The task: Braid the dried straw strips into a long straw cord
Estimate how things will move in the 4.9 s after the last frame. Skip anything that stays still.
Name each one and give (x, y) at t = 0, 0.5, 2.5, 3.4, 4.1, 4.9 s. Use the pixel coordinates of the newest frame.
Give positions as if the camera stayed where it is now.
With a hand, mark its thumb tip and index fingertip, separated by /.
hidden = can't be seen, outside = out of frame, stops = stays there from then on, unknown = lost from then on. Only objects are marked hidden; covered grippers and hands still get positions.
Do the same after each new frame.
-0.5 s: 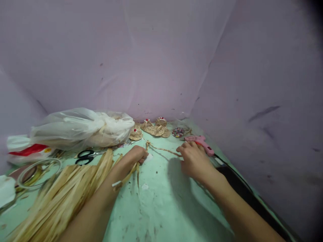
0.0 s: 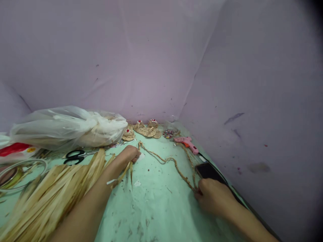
right hand: (199, 194)/(203, 199) (201, 115)/(201, 116) (140, 150)/(140, 151) (140, 152)/(142, 152) (143, 148)/(146, 153) (145, 154)/(146, 155)

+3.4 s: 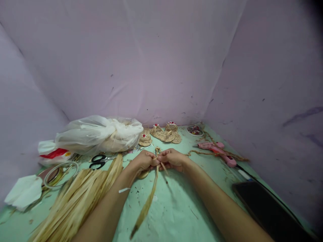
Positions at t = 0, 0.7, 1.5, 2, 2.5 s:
right hand: (156, 160)/(158, 161) (160, 155)/(163, 161) (161, 163)/(163, 164) (163, 162)/(164, 165) unknown

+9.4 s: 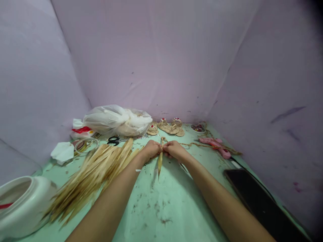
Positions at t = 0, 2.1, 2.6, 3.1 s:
right hand: (163, 150)/(163, 151) (162, 163)/(159, 160) unknown

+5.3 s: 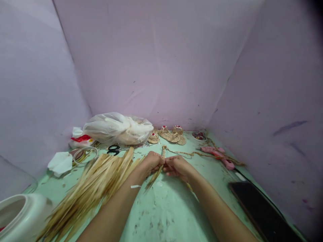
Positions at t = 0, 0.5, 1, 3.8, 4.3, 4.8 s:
left hand: (163, 164)/(162, 164) (164, 165)/(163, 164) (170, 167)/(171, 166) (163, 167)/(162, 169) unknown

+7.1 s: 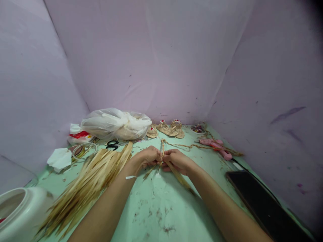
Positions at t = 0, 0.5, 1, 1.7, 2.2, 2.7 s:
right hand: (164, 158)/(163, 157) (164, 161)/(165, 161) (167, 162)/(168, 160) (167, 163)/(165, 163) (167, 169)/(165, 169) (163, 163)/(164, 165)

